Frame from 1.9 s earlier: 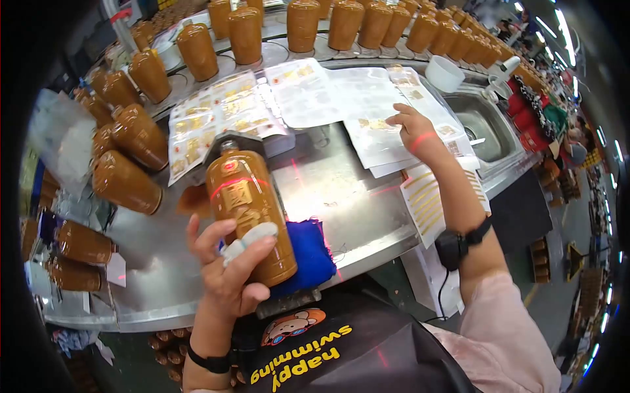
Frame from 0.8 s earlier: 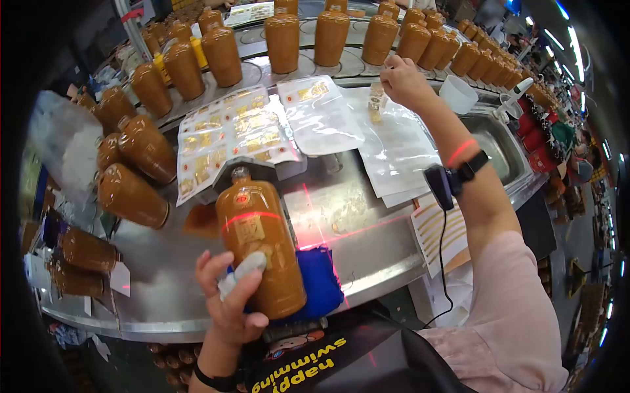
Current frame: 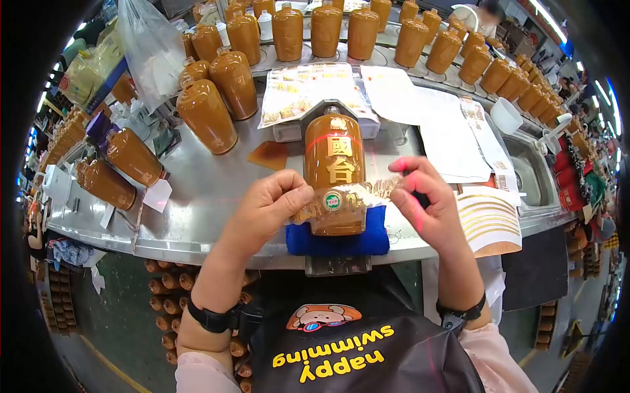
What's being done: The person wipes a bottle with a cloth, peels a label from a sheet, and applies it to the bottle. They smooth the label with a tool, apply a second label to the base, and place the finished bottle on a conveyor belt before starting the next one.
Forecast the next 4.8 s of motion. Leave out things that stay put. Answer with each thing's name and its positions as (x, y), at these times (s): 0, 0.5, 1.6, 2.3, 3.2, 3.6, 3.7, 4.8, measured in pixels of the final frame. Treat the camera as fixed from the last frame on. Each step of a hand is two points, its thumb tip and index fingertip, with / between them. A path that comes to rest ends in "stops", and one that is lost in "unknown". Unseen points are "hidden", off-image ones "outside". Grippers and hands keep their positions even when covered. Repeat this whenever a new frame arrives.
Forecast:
green plastic squeegee: (419, 197) (418, 211) (415, 211) (409, 211) (378, 194) stops
left hand: (311, 192)/(306, 202) (318, 201)/(312, 208) (318, 196)/(310, 205) (319, 196)/(309, 206) (332, 201)/(304, 176) (326, 207)/(303, 177) (326, 206)/(304, 177) (328, 224)/(307, 171)
right hand: (392, 195)/(400, 194) (397, 209)/(399, 208) (393, 210)/(396, 211) (386, 209)/(388, 209) (357, 202)/(366, 164) (357, 219)/(366, 163) (356, 219)/(366, 162) (360, 210)/(363, 162)

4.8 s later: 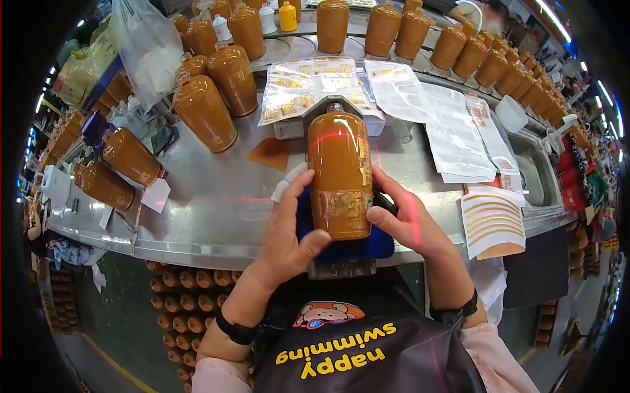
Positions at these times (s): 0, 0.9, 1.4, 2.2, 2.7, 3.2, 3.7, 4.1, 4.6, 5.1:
green plastic squeegee: (384, 202) (383, 203) (386, 202) (393, 180) (405, 182) (402, 199) (401, 197) (371, 200) (385, 208) (391, 220)
left hand: (333, 230)/(310, 173) (331, 238)/(325, 204) (348, 239)/(308, 181) (354, 244)/(308, 178) (349, 241)/(309, 176) (343, 198)/(308, 150) (345, 194)/(308, 149) (368, 246)/(326, 166) (362, 243)/(343, 182) (366, 240)/(355, 189)
right hand: (366, 214)/(369, 163) (363, 213)/(369, 161) (369, 209)/(370, 167) (385, 206)/(375, 195) (394, 207)/(390, 202) (377, 202)/(380, 201) (383, 196)/(383, 189) (373, 185)/(376, 171) (386, 193)/(385, 180) (387, 208)/(386, 194)

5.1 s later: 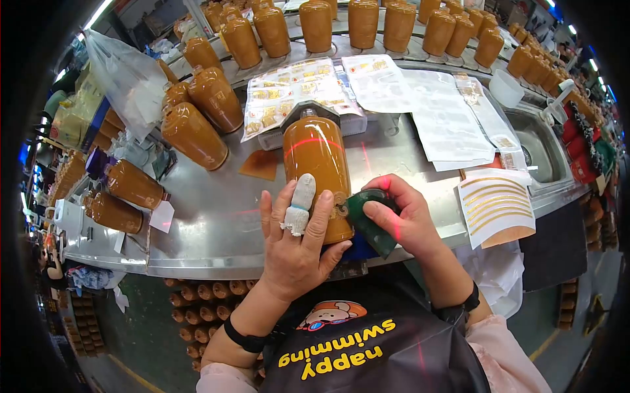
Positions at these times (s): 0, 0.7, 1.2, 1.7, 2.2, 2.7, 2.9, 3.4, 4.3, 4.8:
gold patterned label with green emblem: (339, 205) (342, 203) (320, 206) (320, 206) (320, 206) (320, 206) (320, 206) (320, 206) (315, 209) (323, 208)
green plastic squeegee: (373, 219) (376, 212) (373, 214) (373, 216) (373, 215) (373, 216) (373, 217) (373, 216) (345, 202) (373, 207)
left hand: (348, 242)/(327, 193) (351, 256)/(344, 213) unknown
right hand: (366, 208)/(366, 193) (371, 199)/(372, 187) stops

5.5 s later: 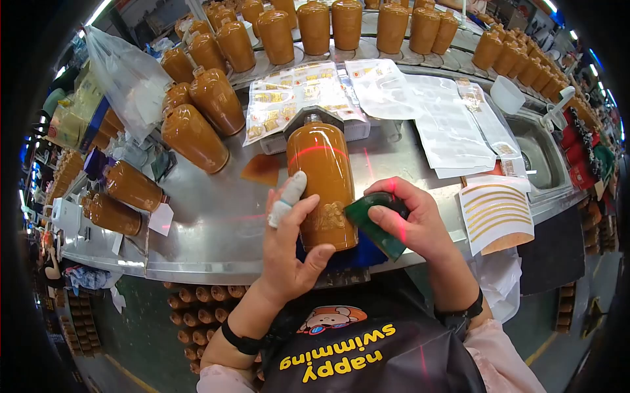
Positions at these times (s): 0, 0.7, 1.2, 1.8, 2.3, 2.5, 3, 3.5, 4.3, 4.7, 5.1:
green plastic squeegee: (376, 222) (372, 227) (372, 228) (376, 205) (340, 258) (358, 189) (341, 217) (345, 207) (361, 206) (351, 222) (361, 219)
left hand: (337, 246)/(317, 200) (348, 255)/(335, 209) (343, 252)/(325, 209) (354, 255)/(364, 231) (329, 254)/(289, 199) (332, 246)/(287, 193) (337, 252)/(283, 192) (340, 251)/(286, 191) (341, 252)/(285, 191) (335, 254)/(285, 195) (307, 204)/(288, 175)
right hand: (371, 215)/(368, 197) (364, 217)/(363, 201) (366, 216)/(365, 201) (373, 194)/(376, 180) (347, 249)/(335, 234) (357, 195)/(355, 180) (340, 207)/(340, 193) (342, 199)/(343, 187) (355, 217)/(357, 204) (348, 227)/(344, 214) (359, 206)/(361, 202)

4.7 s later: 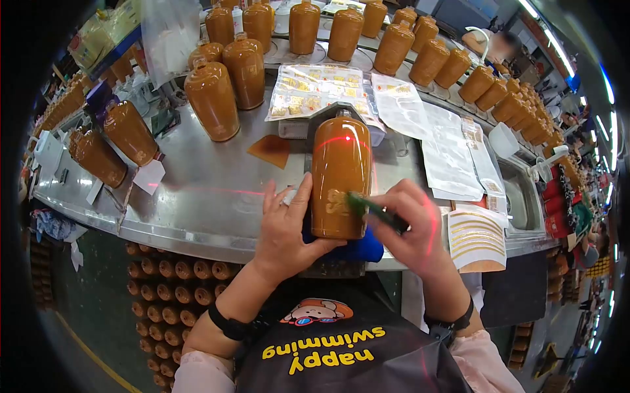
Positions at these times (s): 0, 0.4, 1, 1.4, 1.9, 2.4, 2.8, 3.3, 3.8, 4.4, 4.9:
gold patterned label with green emblem: (339, 201) (345, 203) (339, 202) (338, 206) (342, 205) (341, 205) (342, 205) (343, 205) (354, 206) (339, 207) (348, 206)
green plastic squeegee: (375, 211) (377, 213) (387, 213) (366, 225) (378, 224) (394, 223) (392, 221) (374, 244) (398, 229) (364, 225) (353, 252)
left hand: (343, 243)/(308, 176) (331, 189)/(309, 159) (334, 242)/(309, 186) (339, 243)/(313, 184) (329, 214)/(307, 170) (332, 210)/(313, 171) (304, 198)/(308, 171) (321, 209)/(315, 171) (355, 247)/(363, 220) (340, 243)/(324, 191) (339, 239)/(316, 179)
right hand: (370, 216)/(371, 203) (380, 200)/(379, 198) (389, 199)/(387, 200) (375, 212)/(372, 208) (380, 213)/(379, 210) (396, 213)/(396, 207) (393, 217)/(393, 212) (384, 257)/(384, 238) (398, 231)/(402, 222) (366, 213)/(370, 211) (370, 270)/(357, 251)

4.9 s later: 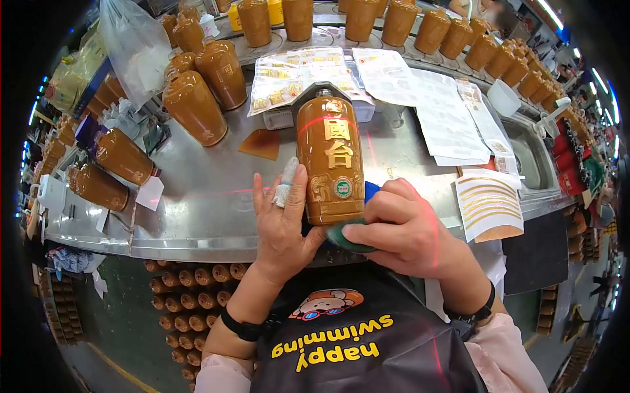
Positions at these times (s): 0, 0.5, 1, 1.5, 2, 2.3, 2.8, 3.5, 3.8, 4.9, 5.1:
green plastic squeegee: (348, 237) (369, 240) (380, 207) (379, 206) hidden hidden hidden hidden hidden hidden hidden
thin gold strip label: hidden hidden hidden hidden (473, 179) (471, 178) (472, 175) (345, 218) stops
left hand: (337, 224)/(301, 165) (338, 225)/(299, 166) (330, 201)/(296, 152) (319, 191)/(298, 152) (304, 199)/(296, 159) (304, 199)/(295, 159) (308, 212)/(291, 164) (335, 229)/(326, 199) (321, 220)/(311, 219) (316, 210)/(296, 179) (320, 212)/(298, 181)
right hand: (371, 253)/(351, 235) (373, 245)/(370, 228) (377, 209)/(381, 198) (376, 196)/(378, 197) (489, 185)/(486, 170) (476, 184)/(481, 172) (482, 172)/(483, 169) (363, 223)/(370, 216) (358, 221)/(367, 218) (363, 220)/(370, 216) (363, 219)/(370, 215)

